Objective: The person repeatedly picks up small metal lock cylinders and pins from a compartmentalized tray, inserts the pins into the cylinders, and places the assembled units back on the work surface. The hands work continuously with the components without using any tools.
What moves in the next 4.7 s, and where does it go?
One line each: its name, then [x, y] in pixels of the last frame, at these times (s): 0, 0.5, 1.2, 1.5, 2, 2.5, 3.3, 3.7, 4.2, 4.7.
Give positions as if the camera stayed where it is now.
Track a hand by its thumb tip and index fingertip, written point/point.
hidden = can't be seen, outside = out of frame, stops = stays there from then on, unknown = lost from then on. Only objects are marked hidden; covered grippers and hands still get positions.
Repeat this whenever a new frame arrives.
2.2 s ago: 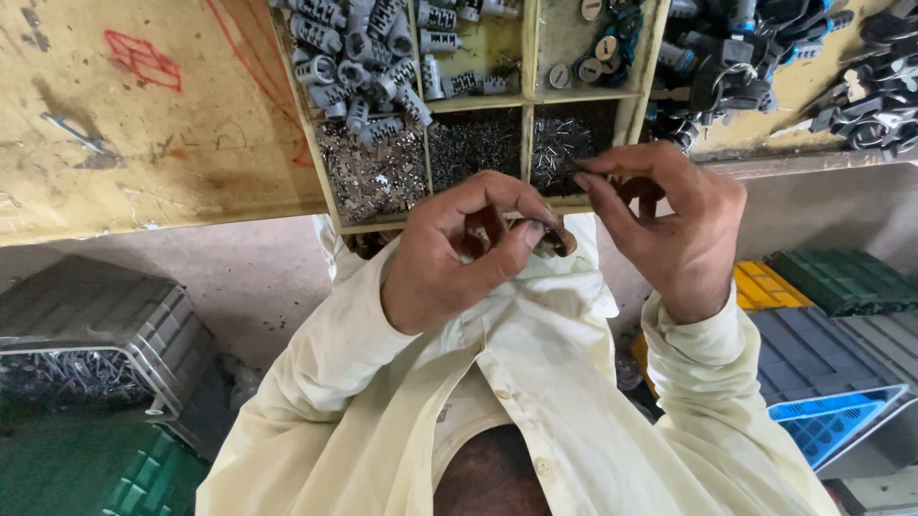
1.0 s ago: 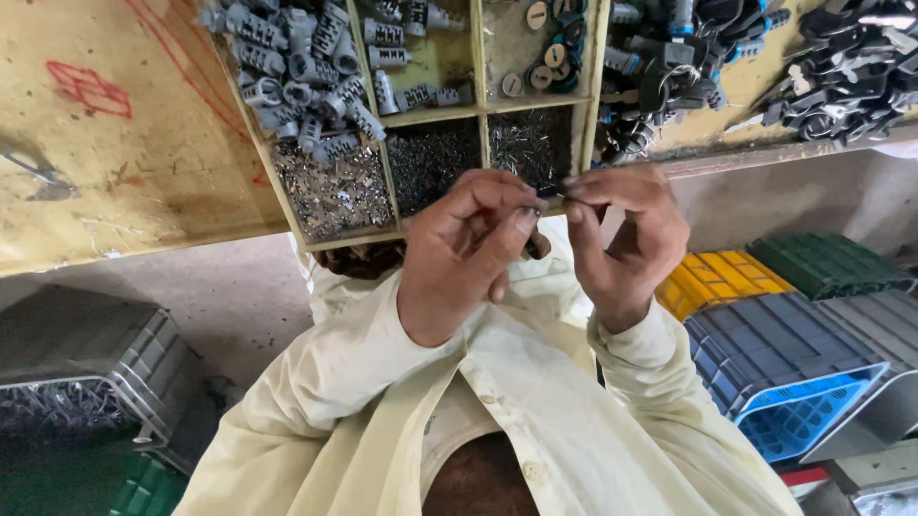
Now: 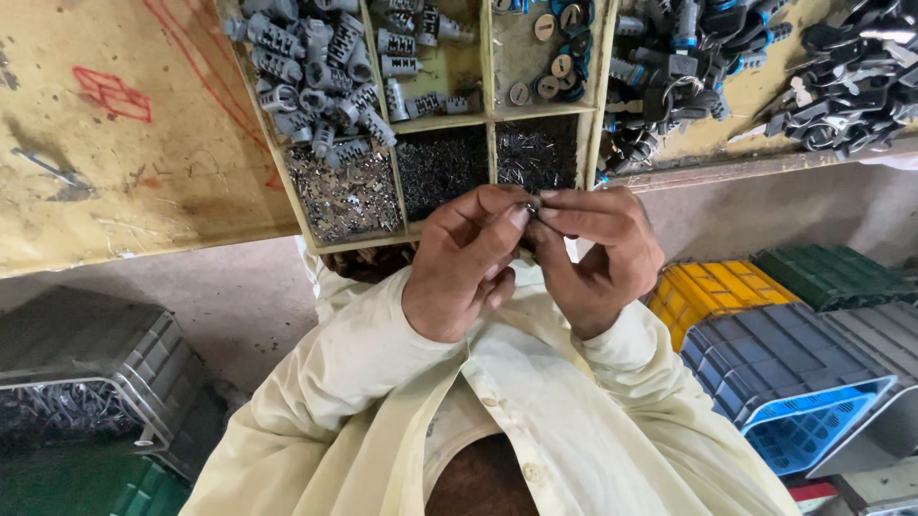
small metal lock plate: [529, 209] [539, 223] [546, 231] [542, 219] [559, 239] [506, 232] [430, 227] [453, 239] [440, 237] hidden
left hand: [513, 215]/[527, 216] [528, 237]/[521, 230] [540, 252]/[525, 239] [537, 245]/[527, 224] [543, 254]/[547, 238] [494, 248]/[496, 232] [418, 242]/[405, 220] [443, 257]/[432, 244] [443, 256]/[415, 240] [444, 252]/[413, 238]
right hand: [538, 218]/[561, 220] [547, 233]/[572, 231] [547, 231]/[575, 239] [547, 223]/[571, 216] [550, 242]/[579, 238] [552, 199]/[550, 193] [467, 230]/[461, 197] [478, 234]/[495, 213] [464, 234]/[467, 222] [464, 226]/[467, 227]

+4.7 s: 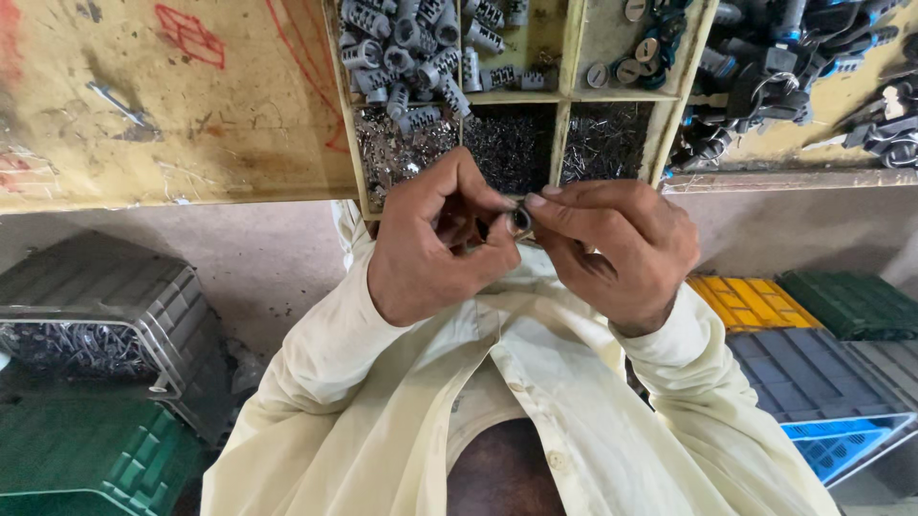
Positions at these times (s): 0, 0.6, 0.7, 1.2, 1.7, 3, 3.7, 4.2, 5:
grey lock cylinder: [521, 221] [520, 221] [517, 220] [573, 234] [498, 188] [655, 179] [732, 127] [815, 56] hidden
blue-rimmed lock cap: hidden hidden hidden hidden hidden [681, 183] [751, 134] [843, 68] hidden
black-headed keys on ring: hidden hidden hidden hidden hidden [701, 182] [779, 146] [872, 83] hidden
left hand: [512, 231]/[483, 213] [507, 237]/[490, 217] [508, 233]/[491, 212] [553, 255]/[555, 220] [491, 230]/[499, 201] [663, 206]/[668, 164] [736, 153]/[750, 113] [769, 180]/[796, 56] [443, 199]/[436, 179]
right hand: [536, 206]/[545, 206] [533, 203]/[547, 205] [531, 202]/[543, 210] [547, 219]/[594, 210] [625, 57]/[631, 39] [685, 174]/[712, 148] [780, 157]/[823, 139] [845, 91]/[902, 65] [527, 202]/[540, 177]

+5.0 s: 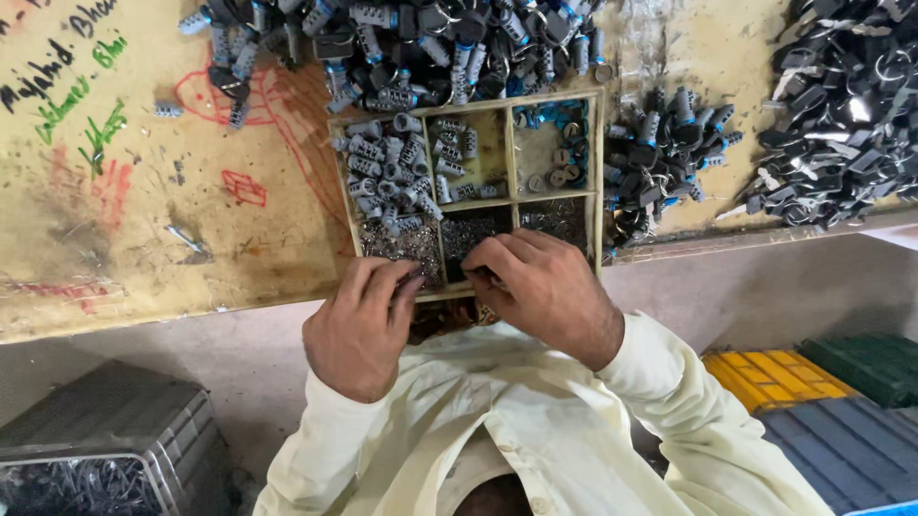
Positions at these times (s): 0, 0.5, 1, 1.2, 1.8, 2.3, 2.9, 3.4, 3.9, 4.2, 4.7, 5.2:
small metal lock plate: hidden [429, 296] [438, 292] [435, 295] [482, 301] [496, 288] [508, 286] [529, 288] [512, 277] [540, 282] [553, 282] [488, 308]
left hand: [414, 284]/[408, 270] [426, 303]/[413, 290] [429, 302]/[424, 289] [430, 306]/[430, 287] [469, 308]/[475, 288] [478, 300]/[485, 283] [498, 299]/[501, 283] [516, 303]/[520, 290] [507, 290]/[503, 273] [530, 294]/[530, 278] [536, 284]/[551, 280] [478, 323]/[478, 308]
right hand: [476, 281]/[478, 262] [471, 281]/[469, 265] [466, 292]/[476, 276] [466, 291]/[476, 276] [499, 302]/[497, 296] [511, 273]/[528, 267] [546, 264]/[555, 257] [543, 287]/[557, 276] [555, 260]/[562, 251] [574, 274]/[579, 264] [564, 288]/[581, 284] [508, 314]/[496, 308]

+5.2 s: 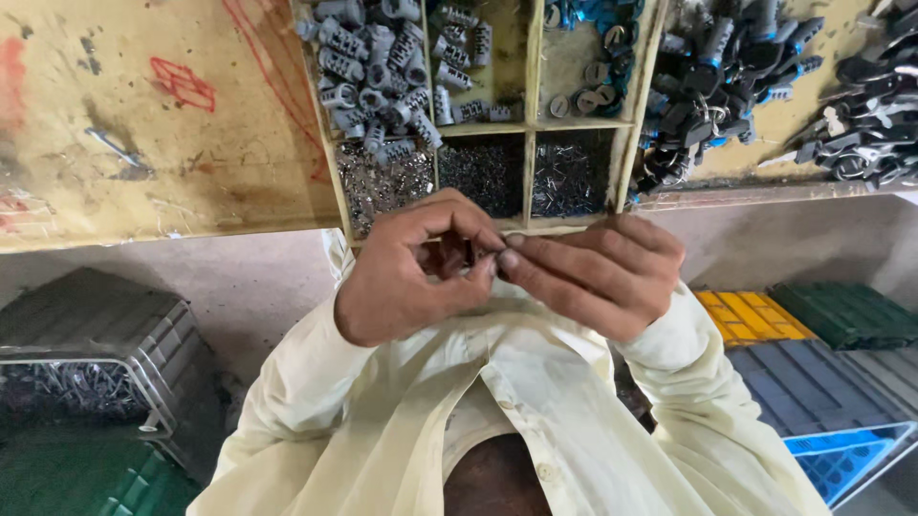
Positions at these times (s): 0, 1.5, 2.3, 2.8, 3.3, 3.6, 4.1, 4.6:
grey lock cylinder: hidden [507, 236] [504, 265] [523, 220] [543, 235] [562, 294] [677, 157] [674, 145]
small metal lock plate: [501, 252] [494, 231] hidden hidden hidden hidden hidden hidden
blue-rimmed lock cap: hidden hidden hidden [580, 143] [555, 237] [573, 299] [695, 159] [688, 150]
black-headed keys on ring: hidden hidden hidden hidden hidden hidden [737, 156] [703, 156]
left hand: [487, 269]/[487, 252] [488, 253]/[477, 234] [484, 277]/[512, 233] [512, 254]/[520, 202] [527, 254]/[537, 216] [567, 311]/[576, 265] [687, 178]/[705, 138] [672, 160]/[686, 129]
right hand: [524, 261]/[513, 255] [519, 228]/[527, 215] [502, 271]/[513, 269] [592, 142]/[591, 125] [566, 241]/[569, 224] [585, 293]/[564, 256] [744, 159]/[773, 148] [711, 155]/[726, 143]

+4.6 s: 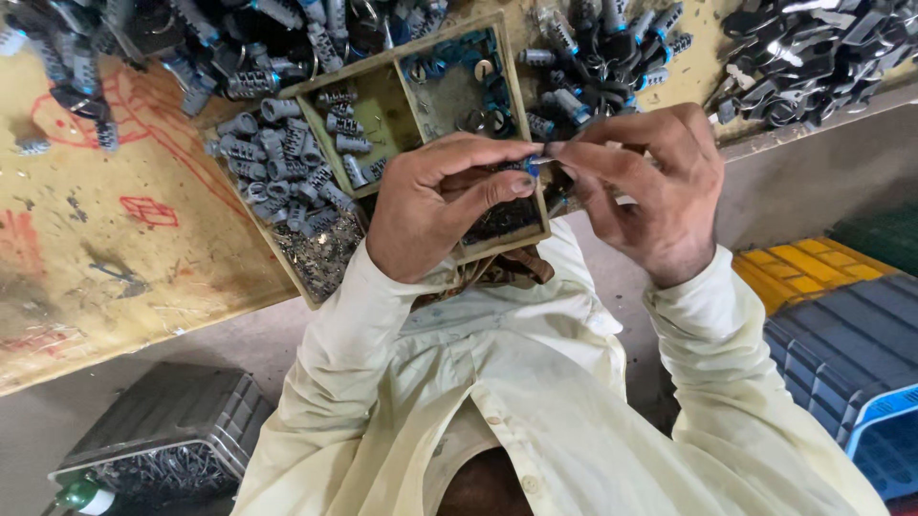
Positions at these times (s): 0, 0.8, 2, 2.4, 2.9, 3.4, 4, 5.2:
small metal lock plate: hidden hidden hidden hidden hidden hidden [320, 277] [405, 279]
black-headed keys on ring: [559, 165] [603, 54] hidden hidden hidden hidden hidden hidden
left hand: [513, 183]/[526, 149] [523, 162]/[487, 77] [381, 268]/[379, 253] [335, 300]/[321, 276] [335, 279]/[325, 270] [335, 288]/[324, 278] [314, 291]/[305, 282] [381, 295]/[391, 267]
right hand: [575, 159]/[566, 151] [626, 84]/[646, 52] [637, 144]/[637, 146] [613, 177]/[637, 153] [496, 211]/[500, 203] [408, 260]/[407, 245] [388, 268]/[384, 257] [428, 275]/[426, 266]

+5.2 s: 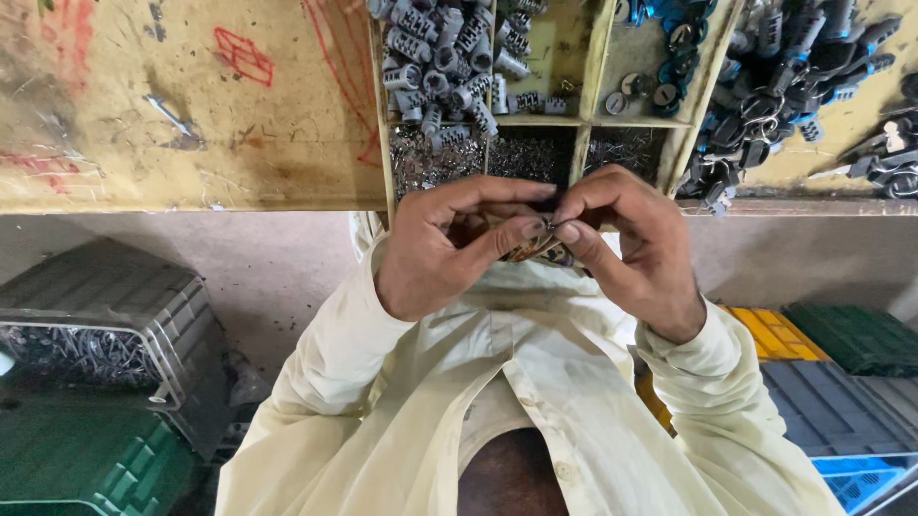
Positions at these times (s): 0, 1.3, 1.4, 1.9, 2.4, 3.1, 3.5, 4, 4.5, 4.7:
grey lock cylinder: hidden hidden hidden hidden hidden hidden [499, 61] [559, 232] [545, 233] [546, 233]
small metal lock plate: [548, 224] [541, 230] [545, 232] [596, 221] [590, 218] [496, 254] [455, 199] [541, 229] [533, 228] [533, 228]
left hand: [526, 231]/[541, 205] [523, 241]/[529, 224] [531, 241]/[541, 225] [579, 223]/[596, 218] [567, 224]/[585, 213] [480, 250]/[482, 227] [451, 208]/[440, 196] [535, 247]/[518, 229] [534, 241]/[505, 226] [529, 251]/[504, 227]
right hand: [568, 227]/[570, 217] [595, 179]/[628, 165] [601, 175]/[622, 164] [603, 231]/[628, 231] [596, 218]/[621, 216] [517, 269]/[512, 238] [525, 77]/[520, 39] [578, 229]/[569, 203] [567, 231]/[558, 209] [564, 235]/[554, 207]

